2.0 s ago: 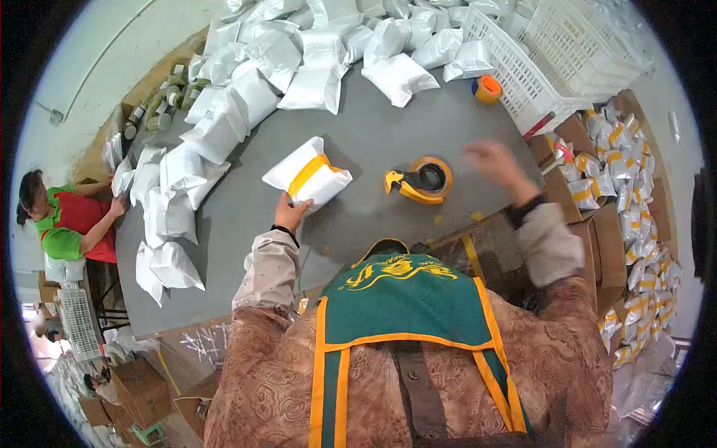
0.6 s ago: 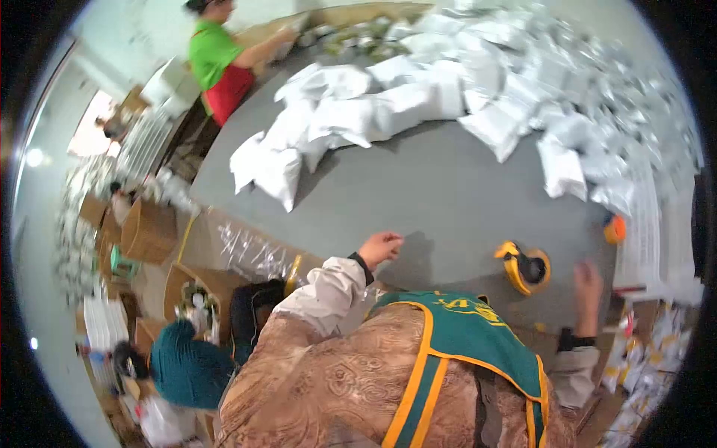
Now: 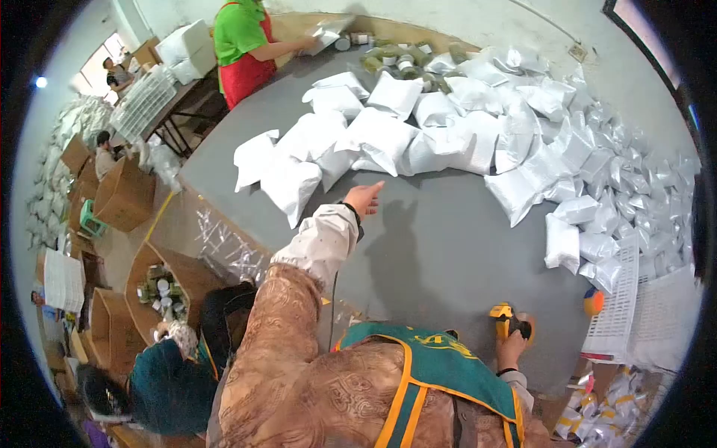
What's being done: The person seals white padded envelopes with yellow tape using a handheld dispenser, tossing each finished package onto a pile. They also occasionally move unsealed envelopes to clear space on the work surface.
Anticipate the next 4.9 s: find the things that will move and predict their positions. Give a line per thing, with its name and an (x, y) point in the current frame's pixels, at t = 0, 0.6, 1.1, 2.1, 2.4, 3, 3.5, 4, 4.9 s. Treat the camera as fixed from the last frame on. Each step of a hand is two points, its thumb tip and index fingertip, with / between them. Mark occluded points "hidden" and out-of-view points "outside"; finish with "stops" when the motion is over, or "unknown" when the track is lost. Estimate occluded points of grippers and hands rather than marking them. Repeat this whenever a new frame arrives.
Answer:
yellow tape dispenser: (512, 324) (512, 326) (513, 323) (471, 349) (466, 344) (462, 308) (471, 351) (493, 375) (507, 328)
white padded envelope: (378, 139) (380, 234) (407, 277) (436, 296) (439, 303) (455, 283) (444, 305) (443, 309) (429, 278)
left hand: (380, 183)/(376, 191) (403, 265)/(403, 271) (400, 290)/(393, 260) (399, 274)/(396, 275) (418, 299)/(410, 291) (434, 299)/(426, 281) (422, 297)/(410, 292) (437, 315)/(438, 285) (410, 284)/(418, 284)
right hand: (499, 337)/(513, 333) (501, 338)/(516, 331) (501, 335)/(513, 331) (472, 350)/(481, 359) (464, 339)/(475, 351) (467, 311)/(464, 321) (468, 345)/(477, 355) (493, 374)/(494, 386) (505, 330)/(512, 339)

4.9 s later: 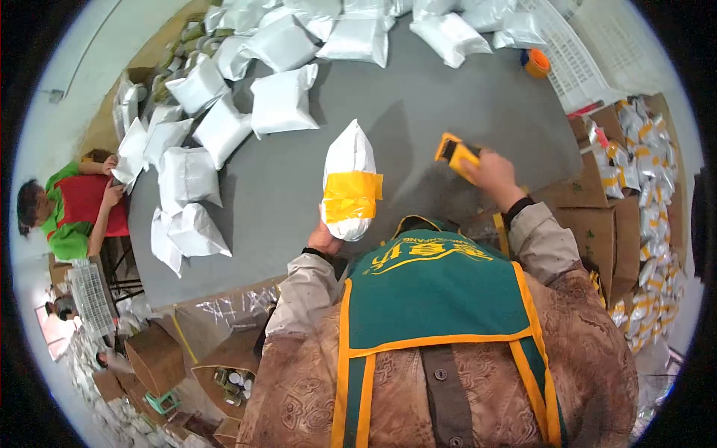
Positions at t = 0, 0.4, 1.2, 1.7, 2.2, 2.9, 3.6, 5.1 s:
yellow tape dispenser: (463, 158) (426, 136) (555, 144) (426, 156) (428, 183) (402, 196) (388, 228) (400, 200)
white padded envelope: (350, 183) (356, 157) (414, 114) stops
white padded envelope: (282, 101) (282, 101) (283, 101) (293, 178) (286, 200) (337, 208) (330, 205) (303, 193)
left hand: (334, 207)/(344, 198) (359, 178)/(365, 165) (310, 124)/(302, 133) (257, 195)/(264, 196) (288, 207)/(276, 189) (336, 216)/(316, 193) (344, 225)/(351, 224) (315, 221)/(281, 213)
right hand: (462, 163)/(479, 163) (461, 118)/(435, 122) (574, 140)/(560, 134) (447, 132)/(433, 149) (440, 159)/(429, 178) (407, 194)/(406, 201) (393, 231)/(406, 224) (389, 196)/(406, 199)

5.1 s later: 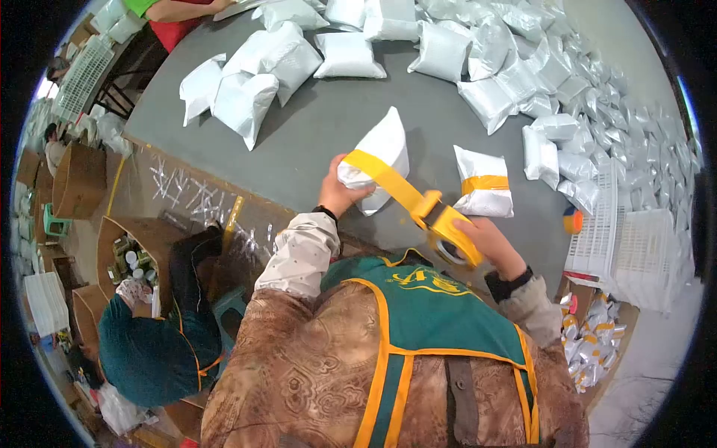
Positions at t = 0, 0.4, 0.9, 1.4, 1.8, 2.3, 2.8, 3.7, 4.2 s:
yellow tape dispenser: (447, 228) (415, 217) (407, 201) (453, 208) (453, 208) (453, 208) (453, 208) (432, 203) (422, 199)
white padded envelope: (484, 183) (484, 183) (484, 183) (484, 183) (484, 183) (487, 182) (563, 271) hidden hidden
white padded envelope: (378, 160) (380, 162) (345, 161) (424, 175) hidden hidden hidden hidden hidden
white padded envelope: hidden hidden hidden (404, 129) (404, 129) (404, 129) (404, 129) (388, 149) (329, 169)
left hand: (372, 188)/(348, 157) (372, 189)/(351, 158) (318, 169)/(331, 167) (398, 209)/(401, 192) (396, 192)/(392, 187) (400, 190)/(397, 192) (368, 164)/(364, 168) (371, 167)/(357, 160) (300, 190)/(294, 192)
right hand: (454, 220)/(454, 232) (413, 210)/(426, 213) (412, 206)/(424, 203) (452, 204)/(449, 186) (636, 334)/(637, 320) (478, 210)/(476, 213) (587, 292)/(579, 291) (434, 225)/(442, 207) (416, 213)/(430, 197)

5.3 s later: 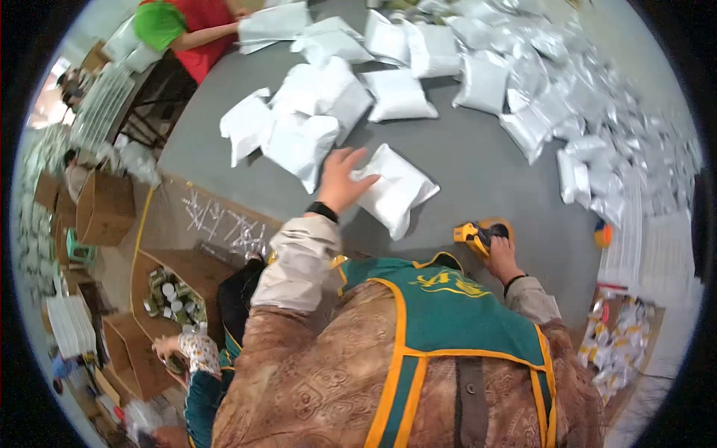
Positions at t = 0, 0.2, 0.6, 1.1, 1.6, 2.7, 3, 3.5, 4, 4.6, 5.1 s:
yellow tape dispenser: (484, 236) (484, 236) (467, 243) (483, 229) (467, 235) (446, 228) (431, 221) (480, 211) (480, 211) (462, 210) (474, 220)
white padded envelope: (393, 188) (404, 188) (415, 193) (415, 196) (422, 205) (405, 174) (388, 182) (438, 177) (614, 288) hidden hidden
white padded envelope: (301, 146) (301, 146) (301, 146) (301, 146) (301, 146) (301, 146) (301, 146) (301, 146) (304, 144) (338, 175) (386, 205)
white padded envelope: (332, 96) (332, 96) (332, 96) (332, 96) (332, 96) (332, 96) (332, 96) (332, 96) (332, 96) (365, 113) (332, 156)
left hand: (376, 182)/(369, 157) (386, 212)/(378, 181) (428, 224)/(429, 209) (368, 179)/(369, 181) (394, 227)/(386, 193) (374, 167)/(387, 172) (360, 183)/(381, 181) (393, 174)/(409, 170) (342, 146)/(328, 111) (356, 214)/(365, 208) (410, 246)/(418, 241)
right hand: (483, 257)/(492, 240) (481, 257)/(491, 244) (473, 268)/(480, 251) (489, 234)/(496, 237) (471, 230)/(479, 236) (448, 226)/(461, 237) (418, 222)/(433, 222) (464, 200)/(446, 193) (607, 302)/(616, 300) (456, 240)/(465, 223) (476, 240)/(480, 237)

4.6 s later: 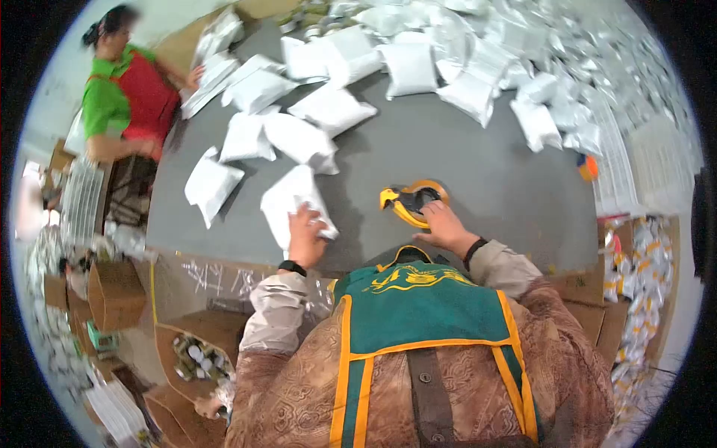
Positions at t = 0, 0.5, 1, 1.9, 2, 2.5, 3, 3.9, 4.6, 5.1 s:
yellow tape dispenser: (414, 203) (428, 209) (437, 226) (429, 229) (428, 231) (428, 227) (464, 245) (430, 223) (445, 154) (416, 137)
white padded envelope: (296, 207) (345, 221) (369, 217) (365, 215) (365, 215) (365, 215) (365, 215) (362, 217) (384, 250) (393, 268)
white padded envelope: (300, 141) (286, 192) stops
left hand: (320, 239)/(325, 232) (376, 254)/(382, 247) (382, 222)/(380, 215) (398, 207)/(401, 213) (398, 211)/(399, 214) (394, 208)/(388, 212) (345, 171)/(344, 176) (337, 172)/(366, 182) (387, 186)/(416, 198) (426, 216)/(434, 221)
right hand: (421, 233)/(427, 213) (438, 227)/(444, 222) (455, 233)/(450, 235) (446, 240)/(446, 241) (445, 241)/(446, 244) (441, 239)/(440, 242) (470, 247)/(481, 255) (445, 240)/(455, 222) (458, 179)/(473, 161) (430, 138)/(434, 153)

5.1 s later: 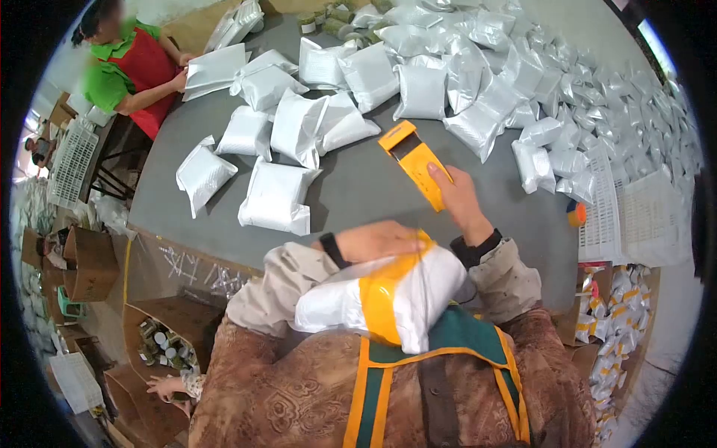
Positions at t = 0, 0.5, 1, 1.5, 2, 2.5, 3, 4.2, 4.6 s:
yellow tape dispenser: (417, 164) (450, 206) (452, 212) (452, 212) (446, 215) (447, 203) (396, 257) (440, 256) (417, 253)
white padded envelope: (381, 295) (355, 280) (522, 230) hidden hidden hidden hidden hidden hidden
white padded envelope: (278, 196) (278, 196) (283, 196) (338, 223) (353, 235) (360, 229) (363, 221) (363, 221) (369, 223)
left hand: (420, 248)/(426, 253) (377, 253)/(400, 225) (300, 185)/(265, 163) (354, 241)/(343, 197) (361, 257)/(344, 219) (371, 247)/(349, 215) (363, 228)/(381, 237) (316, 210)/(321, 217) (338, 219)/(326, 218)
right hand: (434, 170)/(434, 184) (424, 288)/(407, 208) (568, 268)/(563, 252) (519, 233)/(520, 227) (438, 226)/(454, 212) (446, 218)/(451, 208) (411, 265)/(409, 263) (452, 263)/(456, 260) (417, 251)/(433, 256)

